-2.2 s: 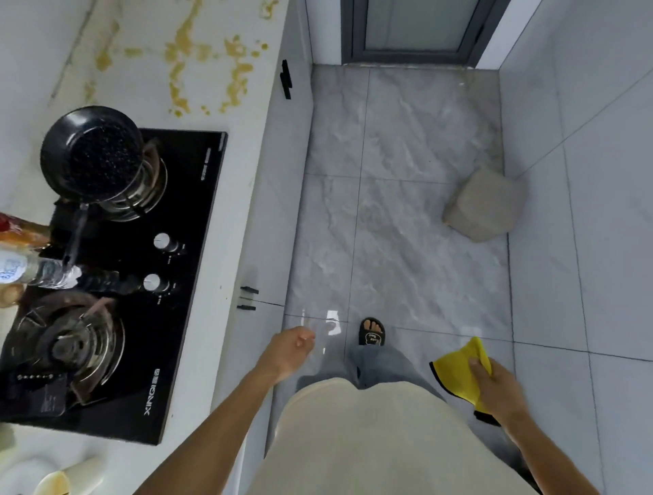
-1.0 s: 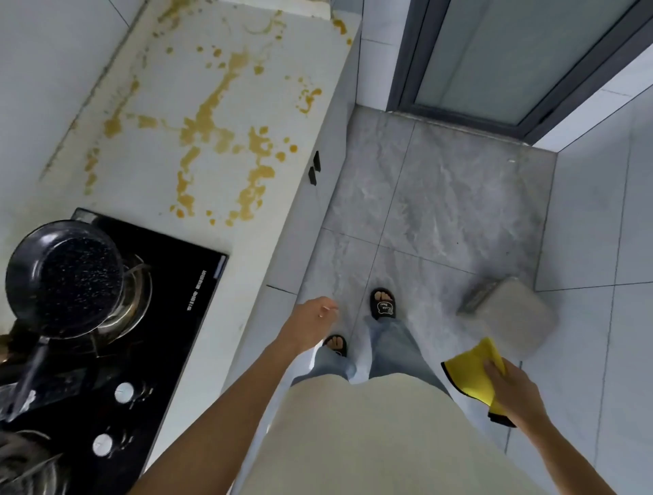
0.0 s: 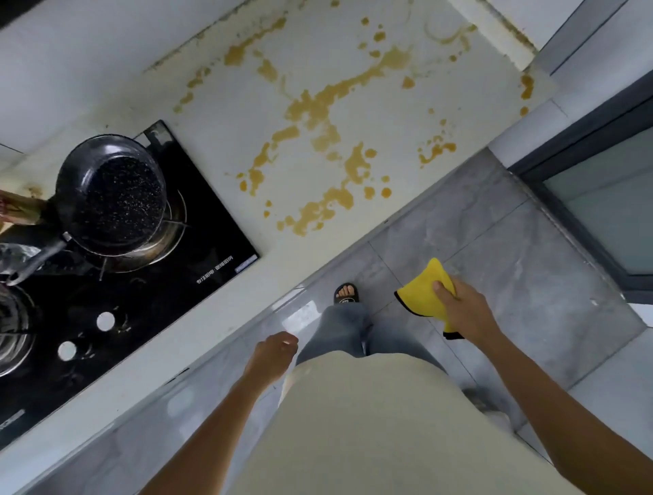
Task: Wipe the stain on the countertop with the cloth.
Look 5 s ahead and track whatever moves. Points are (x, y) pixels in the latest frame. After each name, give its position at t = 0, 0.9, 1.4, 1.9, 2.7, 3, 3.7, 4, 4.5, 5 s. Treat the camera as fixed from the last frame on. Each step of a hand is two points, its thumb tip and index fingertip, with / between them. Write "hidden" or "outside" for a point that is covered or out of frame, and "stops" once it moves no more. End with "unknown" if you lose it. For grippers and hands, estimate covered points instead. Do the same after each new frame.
yellow cloth with black trim: (430, 294) (374, 193) (317, 218) (282, 203) (318, 211) (335, 177) (351, 160) (361, 188) (319, 158) (285, 181)
left hand: (290, 345)/(295, 343) (306, 263)/(300, 252) (312, 267)/(288, 249) (310, 270)/(278, 251) (311, 271)/(280, 253) (311, 274)/(281, 255) (314, 256)/(292, 239) (312, 254)/(292, 238) (313, 254)/(291, 237) (312, 260)/(292, 243)
right hand: (436, 284)/(438, 293) (378, 178)/(380, 191) (318, 254)/(297, 233) (277, 231)/(258, 214) (311, 239)/(292, 215) (324, 206)/(315, 176) (338, 187)/(331, 159) (352, 219)/(337, 191) (307, 185)/(298, 157) (280, 210)/(264, 186)

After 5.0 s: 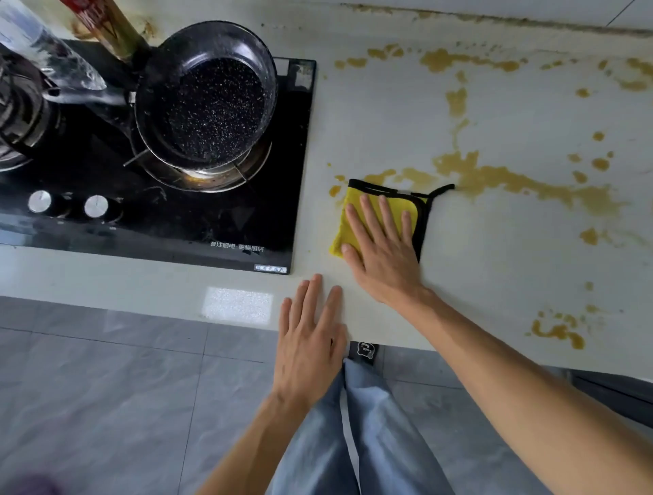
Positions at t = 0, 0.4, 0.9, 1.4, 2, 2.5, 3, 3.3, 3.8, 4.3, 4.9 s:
yellow cloth with black trim: (380, 223) (345, 238) (348, 224) (364, 212) (432, 214) (462, 220) (459, 208) (473, 158) (478, 133) (448, 115) (372, 75)
left hand: (336, 325)/(332, 289) (333, 326)/(333, 286) (335, 325)/(332, 286) (336, 325)/(332, 288) (338, 327)/(332, 289) (343, 327)/(334, 289) (350, 298)/(343, 265) (365, 218)/(359, 190) (367, 206)/(359, 175) stops
right hand: (349, 246)/(355, 209) (320, 264)/(314, 228) (320, 252)/(320, 214) (333, 238)/(338, 199) (399, 236)/(407, 198) (424, 241)/(432, 203) (424, 228)/(429, 190) (436, 175)/(448, 138) (444, 140)/(452, 111) (413, 128)/(420, 97) (341, 84)/(346, 54)

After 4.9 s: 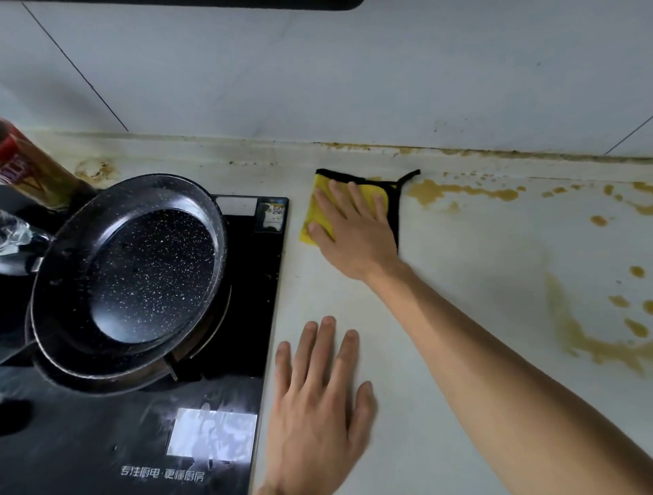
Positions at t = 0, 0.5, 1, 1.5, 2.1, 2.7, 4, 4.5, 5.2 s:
yellow cloth with black trim: (353, 211) (380, 200) (432, 201) (448, 253) (451, 253) (457, 240) (514, 224) (521, 216) (552, 277)
left hand: (361, 385)/(347, 335) (362, 387)/(348, 334) (361, 389)/(348, 335) (363, 386)/(347, 335) (361, 387)/(347, 334) (359, 387)/(346, 332) (360, 389)/(348, 336) (461, 312)/(443, 271) (478, 311)/(462, 272)
right hand: (317, 223)/(323, 190) (344, 210)/(353, 179) (393, 210)/(402, 180) (433, 230)/(451, 203) (440, 209)/(461, 212) (451, 276)/(445, 268) (478, 221)/(500, 196) (486, 213)/(504, 186) (515, 279)/(528, 240)

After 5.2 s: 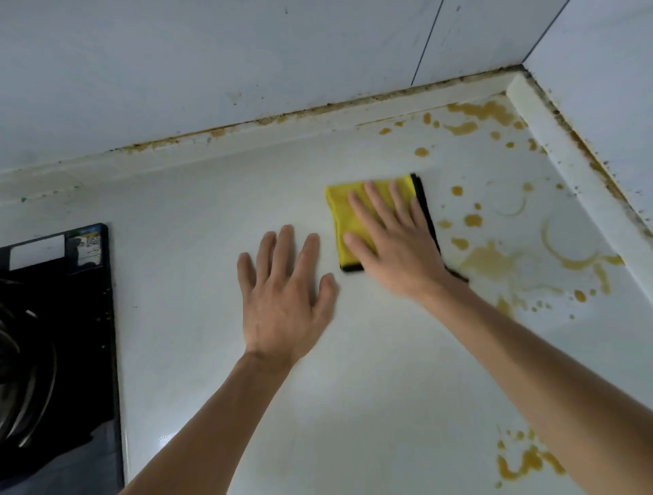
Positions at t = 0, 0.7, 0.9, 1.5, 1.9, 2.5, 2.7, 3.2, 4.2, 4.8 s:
yellow cloth with black trim: (382, 223) (460, 263) (418, 306) (472, 402) (461, 430) (553, 465) (554, 376) (579, 340) (545, 370) (557, 374)
left hand: (324, 277)/(306, 243) (324, 277)/(309, 244) (324, 277)/(308, 243) (324, 279)/(309, 247) (323, 279)/(310, 246) (325, 282)/(312, 248) (327, 282)/(314, 252) (410, 335)/(396, 298) (415, 331)/(396, 288) (416, 333)/(396, 288)
right hand: (350, 235)/(357, 193) (425, 269)/(436, 226) (385, 319)/(395, 270) (429, 412)/(445, 356) (416, 442)/(434, 381) (507, 468)/(526, 409) (510, 368)/(540, 327) (537, 337)/(560, 294) (491, 416)/(502, 339) (595, 355)/(581, 381)

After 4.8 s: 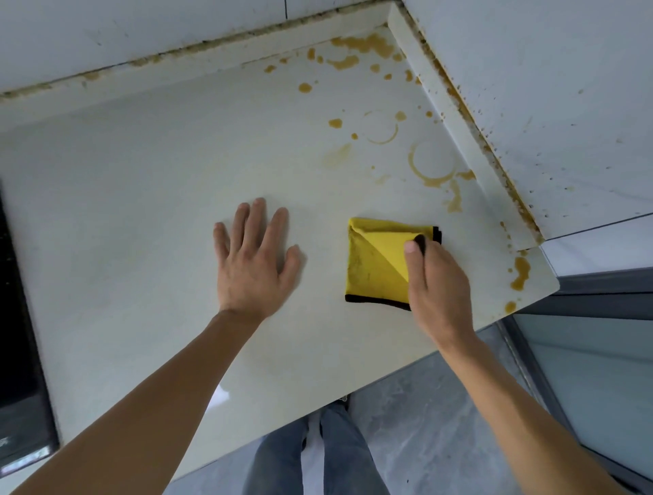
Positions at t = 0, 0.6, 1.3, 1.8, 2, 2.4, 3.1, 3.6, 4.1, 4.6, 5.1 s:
yellow cloth with black trim: (392, 263) (428, 222) (380, 297) (379, 274) (377, 269) (379, 256) (460, 259) (520, 284) (522, 284) (502, 288) (473, 235)
right hand: (415, 244)/(410, 266) (469, 134)/(477, 159) (339, 362)/(348, 358) (354, 270)/(369, 276) (348, 263)/(368, 269) (364, 230)/(377, 202) (434, 248)/(457, 226) (497, 279)/(517, 252) (499, 279)/(528, 259) (470, 286)/(488, 252) (446, 239)/(454, 202)

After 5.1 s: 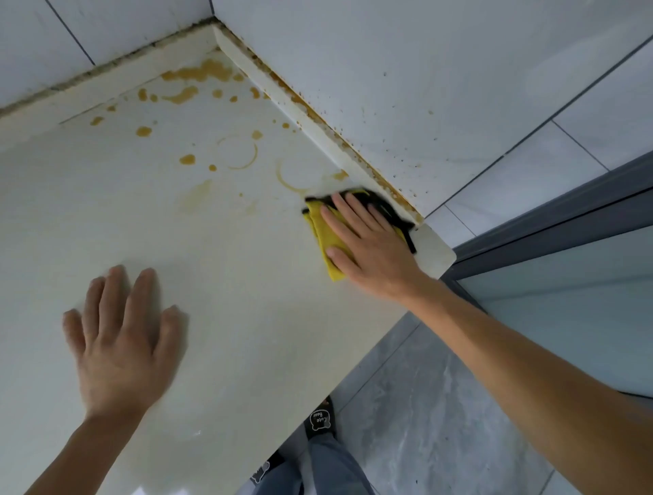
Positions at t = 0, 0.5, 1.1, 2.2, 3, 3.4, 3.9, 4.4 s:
yellow cloth with black trim: (359, 233) (321, 186) (255, 220) (250, 173) (265, 133) (241, 209) (196, 196) (177, 179)
left hand: (167, 315)/(145, 281) (167, 312)/(141, 279) (166, 312)/(140, 279) (169, 305)/(142, 270) (178, 268)/(144, 245) (178, 266)/(144, 244) (182, 269)/(148, 242) (182, 271)/(148, 244)
right hand: (335, 245)/(332, 206) (294, 199)/(290, 162) (227, 241)/(221, 199) (225, 197)/(212, 160) (237, 156)/(229, 119) (220, 244)/(196, 204) (174, 230)/(152, 189) (150, 210)/(133, 168)

